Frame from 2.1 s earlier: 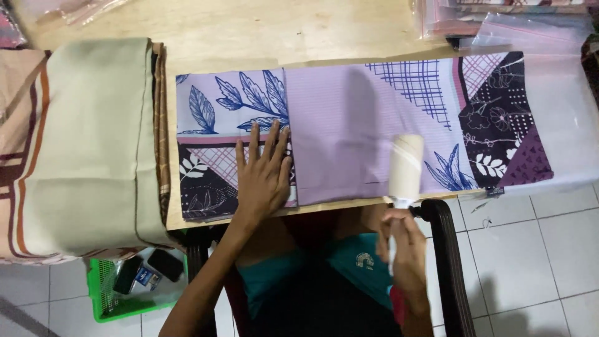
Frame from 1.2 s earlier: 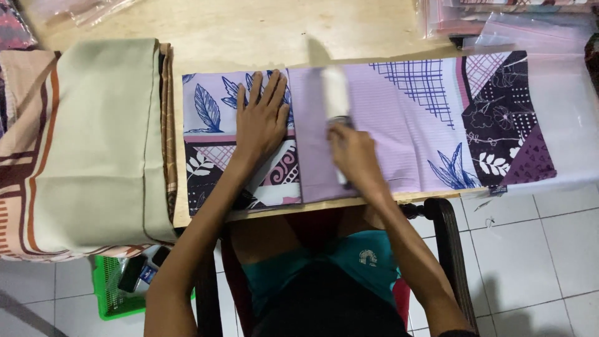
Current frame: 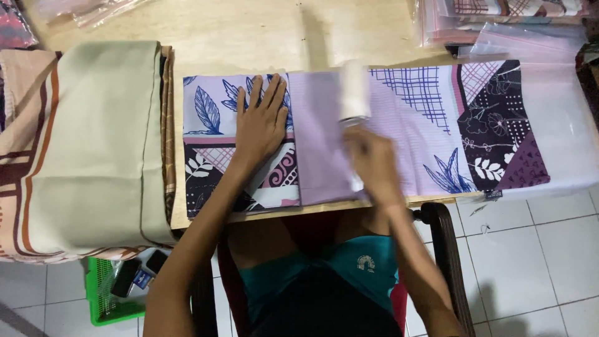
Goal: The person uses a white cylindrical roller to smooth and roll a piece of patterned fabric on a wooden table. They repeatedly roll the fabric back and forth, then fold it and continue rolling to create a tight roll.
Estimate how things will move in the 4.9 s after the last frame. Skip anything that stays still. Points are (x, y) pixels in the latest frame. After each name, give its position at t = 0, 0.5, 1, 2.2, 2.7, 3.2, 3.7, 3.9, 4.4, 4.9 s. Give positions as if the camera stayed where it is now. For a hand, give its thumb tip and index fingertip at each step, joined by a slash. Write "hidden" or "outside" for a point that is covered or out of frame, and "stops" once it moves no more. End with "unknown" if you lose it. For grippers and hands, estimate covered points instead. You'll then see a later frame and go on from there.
white lint roller: (355, 101) (389, 118) (332, 149) (303, 192) (394, 183) (391, 185) (318, 191) (383, 184) (339, 191) (452, 196)
right hand: (351, 140)/(341, 137) (378, 152)/(373, 148) (333, 190)/(324, 182) (314, 229)/(307, 227) (381, 220)/(373, 213) (385, 223)/(377, 215) (325, 231)/(317, 227) (380, 224)/(372, 214) (344, 233)/(337, 224) (436, 233)/(424, 234)

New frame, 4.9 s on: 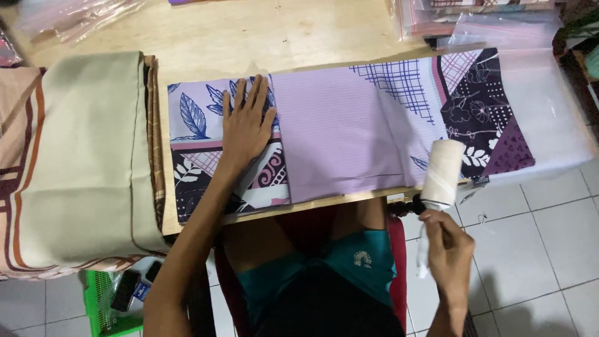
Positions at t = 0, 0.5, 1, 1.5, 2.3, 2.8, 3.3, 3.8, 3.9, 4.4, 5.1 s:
white lint roller: (441, 183) (304, 179) (400, 168) (332, 175) (370, 176) (314, 174) (419, 167) (294, 119) (309, 114) (284, 97) (335, 82)
left hand: (274, 107)/(265, 78) (287, 164)/(280, 131) (288, 163)/(280, 130) (283, 163)/(281, 131) (284, 163)/(281, 131) (284, 162)/(281, 131) (275, 155)/(268, 124) (277, 112)/(275, 84) (277, 112)/(274, 84) stops
right hand: (428, 220)/(417, 222) (312, 216)/(305, 219) (392, 202)/(385, 196) (338, 212)/(329, 210) (371, 216)/(363, 210) (323, 213)/(316, 209) (407, 202)/(396, 198) (293, 155)/(290, 150) (307, 152)/(303, 149) (291, 130)/(284, 126) (335, 119)/(326, 116)

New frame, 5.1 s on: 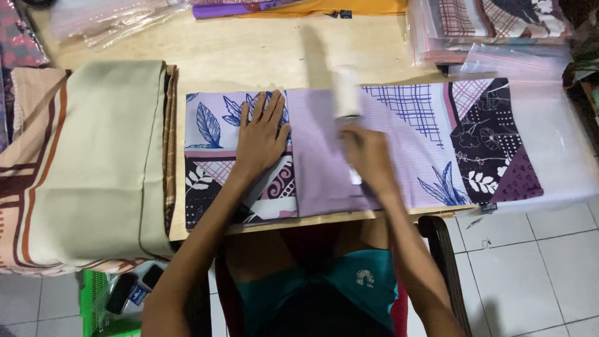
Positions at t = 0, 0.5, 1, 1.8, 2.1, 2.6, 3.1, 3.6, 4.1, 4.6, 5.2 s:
white lint roller: (347, 101) (397, 106) (334, 127) (362, 140) (349, 149) (399, 162) (340, 176) (308, 198) (393, 191) (374, 196) (374, 193)
right hand: (345, 137)/(336, 133) (386, 133)/(379, 132) (332, 159)/(325, 156) (353, 174)/(348, 170) (340, 192)/(332, 186) (386, 194)/(382, 187) (341, 214)/(335, 208) (317, 237)/(310, 232) (381, 229)/(369, 226) (369, 236)/(363, 229) (370, 237)/(363, 225)

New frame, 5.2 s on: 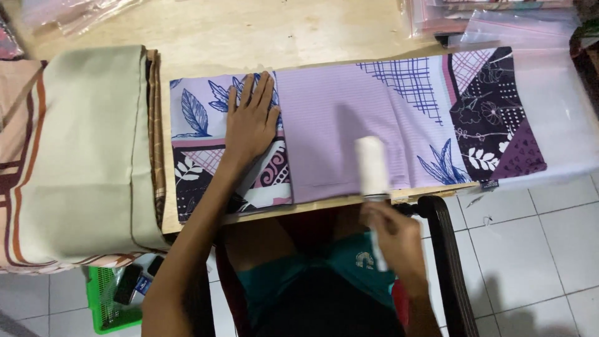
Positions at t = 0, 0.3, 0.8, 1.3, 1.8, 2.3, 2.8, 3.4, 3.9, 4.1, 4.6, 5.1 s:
white lint roller: (373, 175) (405, 179) (368, 176) (290, 195) (421, 182) (329, 151) (323, 124) (371, 104) (357, 91) (372, 80) (383, 73) (279, 106)
left hand: (278, 107)/(271, 78) (278, 106)/(271, 77) (278, 106)/(273, 79) (279, 106)/(272, 77) (276, 107)/(269, 78) (277, 106)/(274, 79) (276, 106)/(274, 79) (276, 105)/(274, 79) (277, 105)/(274, 77) (277, 105)/(274, 77) (278, 104)/(274, 77) (301, 209)/(304, 164)
right hand: (371, 220)/(363, 208) (389, 218)/(381, 212) (365, 218)/(357, 208) (299, 235)/(293, 228) (407, 220)/(395, 218) (330, 191)/(321, 185) (324, 166)/(315, 161) (358, 140)/(351, 137) (353, 121)/(347, 117) (361, 113)/(355, 110) (376, 105)/(371, 102) (312, 122)/(306, 102)

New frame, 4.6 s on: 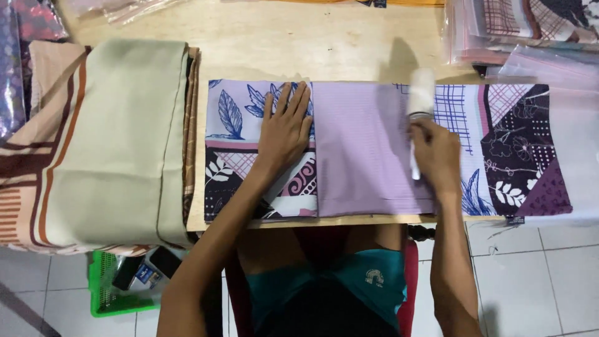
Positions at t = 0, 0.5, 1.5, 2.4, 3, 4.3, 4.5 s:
white lint roller: (421, 100) (314, 123) (289, 84) (220, 59) (233, 178) (294, 236) (309, 151)
left hand: (311, 118)/(311, 90) (329, 227)/(340, 184) (318, 240)/(329, 189) (261, 218)/(274, 178) (247, 123)/(247, 113) (250, 132)/(245, 115) (244, 118)/(244, 107)
right hand: (411, 130)/(404, 126) (348, 141)/(344, 121) (318, 96)/(316, 93) (256, 73)/(254, 62) (267, 181)/(260, 172) (339, 231)/(327, 217) (346, 162)/(339, 150)

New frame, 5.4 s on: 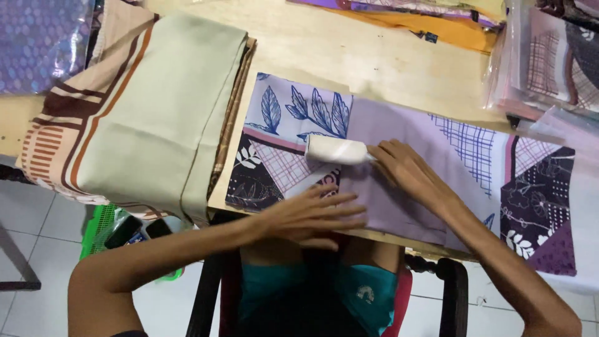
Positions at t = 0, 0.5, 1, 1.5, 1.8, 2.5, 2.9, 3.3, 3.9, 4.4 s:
white lint roller: (344, 152) (346, 59) (364, 40) stops
purple patterned fabric: (398, 167) (398, 167) (398, 167) (390, 171) (401, 171) (442, 184) (443, 180) (443, 182) stops
left hand: (337, 234)/(356, 220) (323, 219)/(330, 177) (252, 182)/(227, 172) (249, 180)/(253, 175) (300, 187)/(296, 172) (429, 207)/(448, 194) (419, 230)/(436, 220) (418, 237)/(433, 229) (358, 175)/(337, 173) (360, 171)/(348, 175)
right hand: (373, 163)/(367, 154) (364, 75)/(362, 68) (321, 71)/(295, 43) (277, 77)/(269, 80) (309, 52)/(305, 49) (445, 80)/(441, 80) (435, 116)/(442, 106) (439, 113)/(434, 111) (392, 109)/(391, 100) (355, 87)/(358, 92)

